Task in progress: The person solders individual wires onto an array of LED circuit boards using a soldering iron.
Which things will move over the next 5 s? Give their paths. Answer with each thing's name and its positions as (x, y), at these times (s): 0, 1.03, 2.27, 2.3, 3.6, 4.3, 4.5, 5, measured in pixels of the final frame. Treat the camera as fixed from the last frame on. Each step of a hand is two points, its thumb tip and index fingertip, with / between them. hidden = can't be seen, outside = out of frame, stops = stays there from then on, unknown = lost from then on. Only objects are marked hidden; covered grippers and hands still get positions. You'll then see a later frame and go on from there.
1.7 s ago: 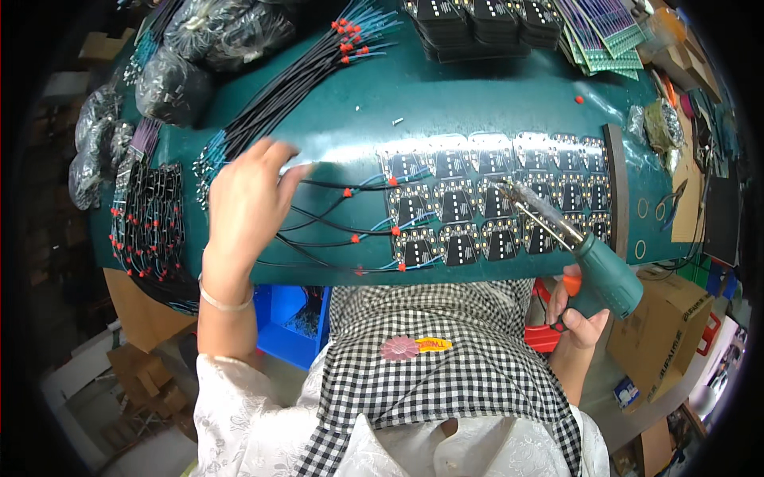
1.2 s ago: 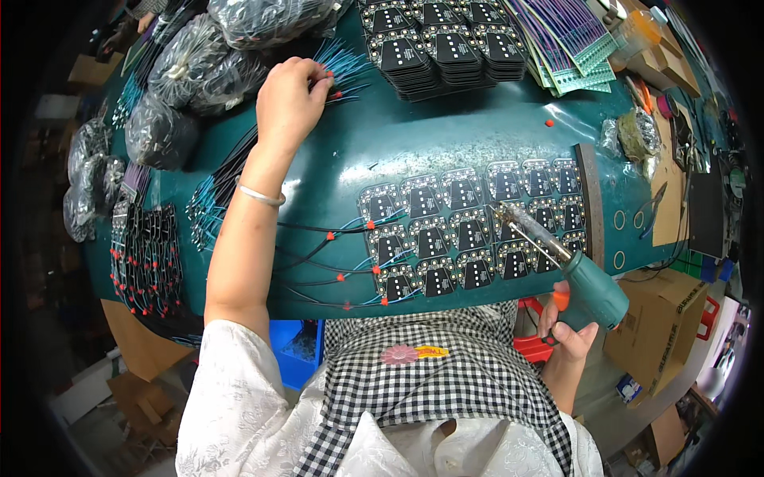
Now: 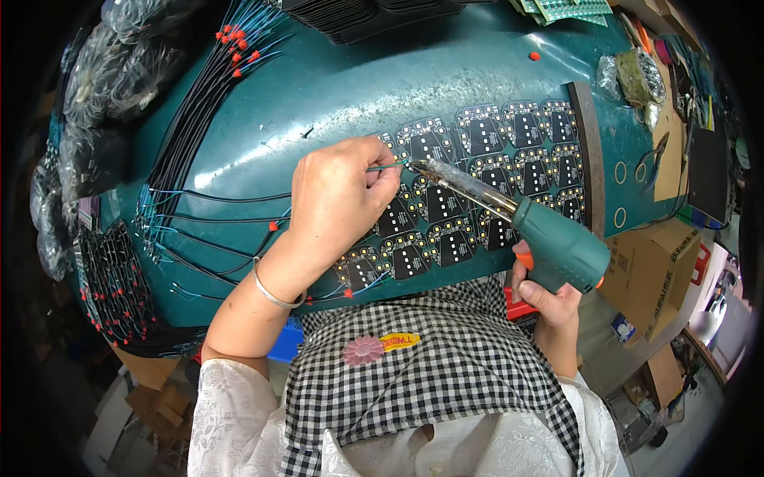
green soldering gun: (537, 227) (560, 223) (526, 227) (526, 227) (571, 223) (546, 261) (542, 263) (526, 259)
black cable with red plug: (269, 198) (270, 201) (272, 200) (272, 201) (269, 232) stops
black cable with red plug: hidden hidden hidden hidden hidden (279, 238) (290, 232) (291, 254)
left hand: (392, 169)/(385, 164) (392, 170)/(384, 167) (393, 174)/(389, 169) (394, 173)/(388, 170) (263, 56)/(257, 51) (393, 220)/(392, 214) (401, 212)/(398, 210) (399, 211)/(396, 210)
right hand: (520, 288)/(525, 244) (532, 287)/(535, 237) (516, 285)/(523, 237) (515, 285)/(522, 238) (543, 286)/(546, 224) (532, 321)/(536, 264) (526, 322)/(528, 272) (512, 308)/(517, 291)

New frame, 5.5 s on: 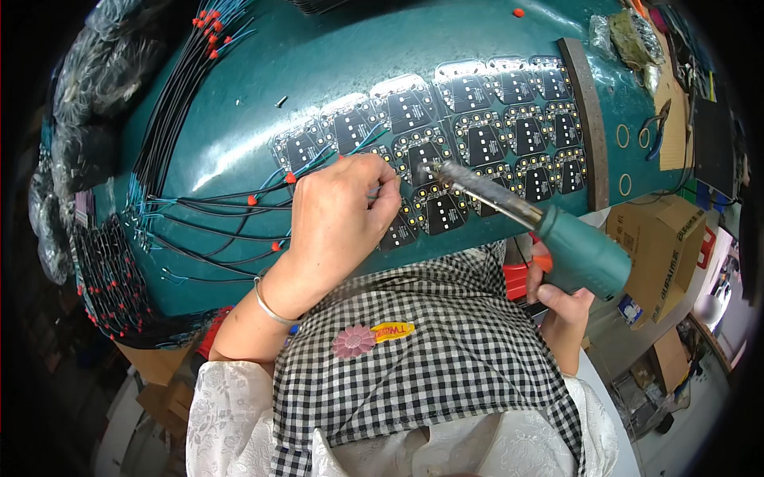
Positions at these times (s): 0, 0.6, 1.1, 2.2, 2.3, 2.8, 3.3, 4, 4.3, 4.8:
green soldering gun: (561, 233) (548, 236) (538, 238) (533, 239) (531, 243) (569, 228) (583, 211) (571, 213) (576, 228) (554, 269)
black cable with red plug: hidden hidden hidden hidden hidden hidden hidden hidden (141, 163) (277, 269)
left hand: (388, 184)/(384, 184) (391, 192)/(388, 184) (390, 188)/(386, 184) (389, 188)/(386, 185) (389, 187)/(385, 185) (388, 186)/(384, 183) (228, 193)/(214, 182) (236, 37)/(228, 28) (206, 44)/(206, 43) (408, 222)/(408, 219)
right hand: (536, 296)/(537, 257) (533, 296)/(535, 247) (526, 289)/(528, 267) (522, 296)/(526, 255) (519, 289)/(525, 268) (545, 292)/(548, 230) (556, 276)/(558, 214) (545, 276)/(553, 216) (548, 287)/(556, 231) (540, 323)/(545, 274)

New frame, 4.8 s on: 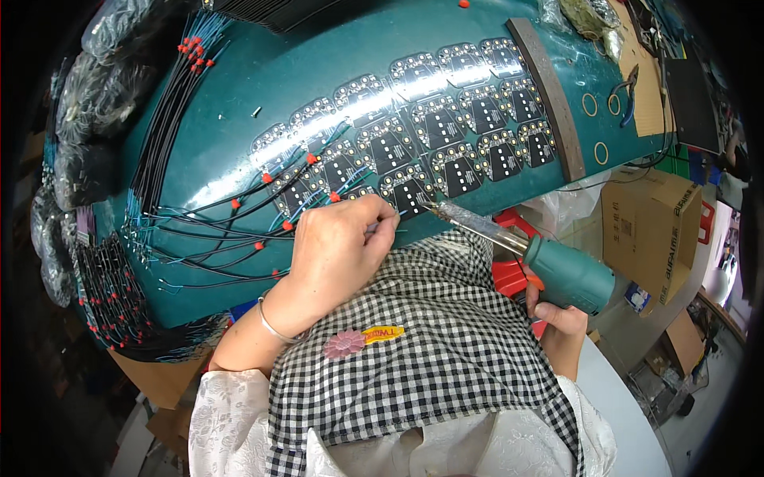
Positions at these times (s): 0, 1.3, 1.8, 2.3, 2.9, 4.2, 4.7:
green soldering gun: (548, 260) (516, 258) (520, 258) (515, 258) (542, 253) (520, 268) (564, 232)
left hand: (390, 224)/(390, 221) (381, 220)/(375, 222) stops
right hand: (538, 317)/(538, 266) (512, 300)/(513, 286) (516, 301)/(518, 283) (509, 302)/(512, 278) (528, 300)/(531, 283) (509, 303)/(517, 278) (547, 297)/(541, 232)

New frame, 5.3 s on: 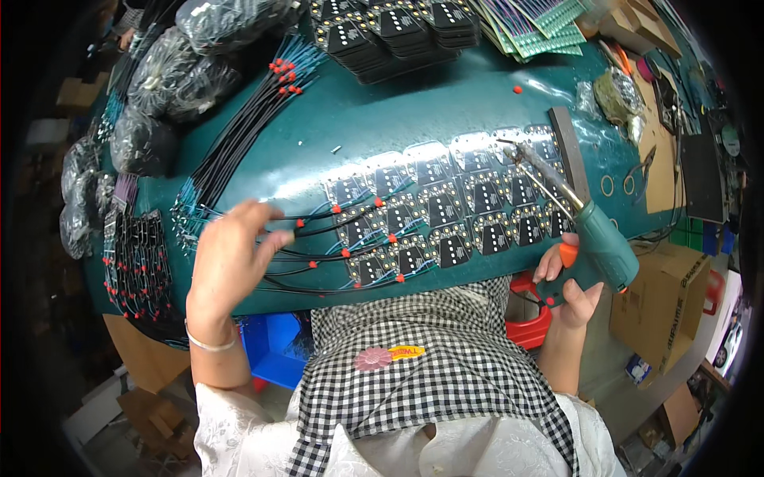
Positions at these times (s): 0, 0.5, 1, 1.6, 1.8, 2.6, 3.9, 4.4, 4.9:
green soldering gun: (594, 228) (586, 245) (591, 245) (581, 252) (594, 259) (569, 252) (569, 239) (560, 248) (556, 248)
black cable with red plug: hidden hidden (185, 168) (280, 175) (158, 188) (315, 206) stops
left hand: (286, 237)/(275, 219) (303, 71)/(297, 63) (214, 62)/(220, 58) (387, 148)/(386, 146) (69, 181)/(62, 188) (443, 172)/(439, 171) (437, 178)/(433, 176) (437, 192)/(432, 183) (438, 179)/(437, 176)
right hand: (571, 284)/(567, 226) (561, 299)/(563, 244) (569, 300)/(568, 246) (567, 309)/(567, 254) (576, 313)/(583, 258) (554, 309)/(557, 260) (547, 297)/(552, 250) (544, 304)/(550, 255) (541, 301)/(546, 258)

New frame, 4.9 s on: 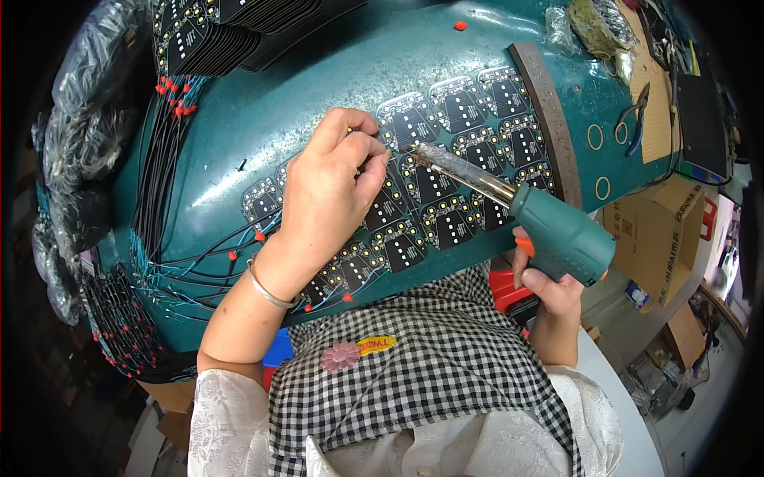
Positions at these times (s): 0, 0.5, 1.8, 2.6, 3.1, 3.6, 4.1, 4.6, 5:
green soldering gun: (537, 212) (525, 214) (516, 215) (504, 224) (496, 224) (504, 221) (644, 178) (669, 119) (672, 112)
black LED circuit board panel: (359, 231) (359, 231) (316, 259) stops
black LED circuit board panel: (481, 156) (481, 156) (425, 194) (432, 182) stops
black cable with red plug: (253, 225) (252, 227) (223, 253) (240, 267) (238, 268) (236, 269) (241, 265) (246, 260) (250, 256)
left hand: (381, 154)/(379, 152) (381, 154)/(376, 151) (332, 195)/(325, 191) (347, 186)/(338, 186) (344, 186)/(334, 189) (342, 187)/(332, 191) (338, 185)/(334, 186) (310, 214)/(300, 188) (244, 259)/(217, 231)
right hand: (524, 278)/(526, 223) (511, 272)/(518, 229) (500, 285)/(490, 217) (495, 287)/(491, 236) (490, 285)/(487, 239) (492, 285)/(492, 232) (631, 241)/(608, 183) (668, 135)/(651, 118) (646, 117)/(647, 115)

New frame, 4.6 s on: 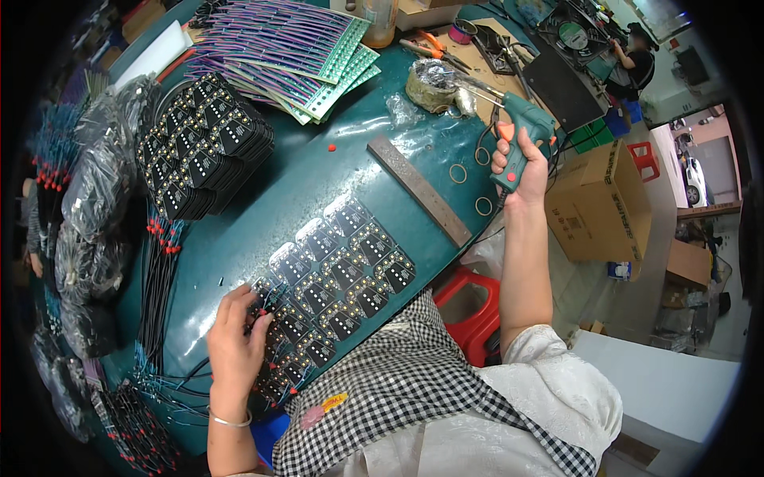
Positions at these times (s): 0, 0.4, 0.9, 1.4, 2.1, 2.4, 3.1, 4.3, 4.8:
green soldering gun: (521, 113) (517, 106) (553, 93) (439, 220) (429, 287) (421, 300) (425, 300) (443, 286) (443, 300)
black cable with red plug: hidden hidden hidden (143, 346) (235, 371) (237, 371) (237, 369) (244, 361) (244, 361)
left hand: (267, 316)/(254, 298) (229, 359)/(206, 341) (186, 249)/(179, 244) (158, 257)/(165, 260) (296, 320)/(294, 321) (303, 311)/(297, 314) (305, 312)/(301, 316) (319, 317)/(313, 315) (315, 314)/(311, 316)
right hand: (526, 126)/(506, 124) (498, 128)/(500, 125) (541, 160)/(543, 116) (450, 283)/(430, 238) (441, 335)/(428, 294) (431, 345)/(422, 316) (433, 342)/(428, 328) (449, 336)/(437, 298) (450, 349)/(439, 310)

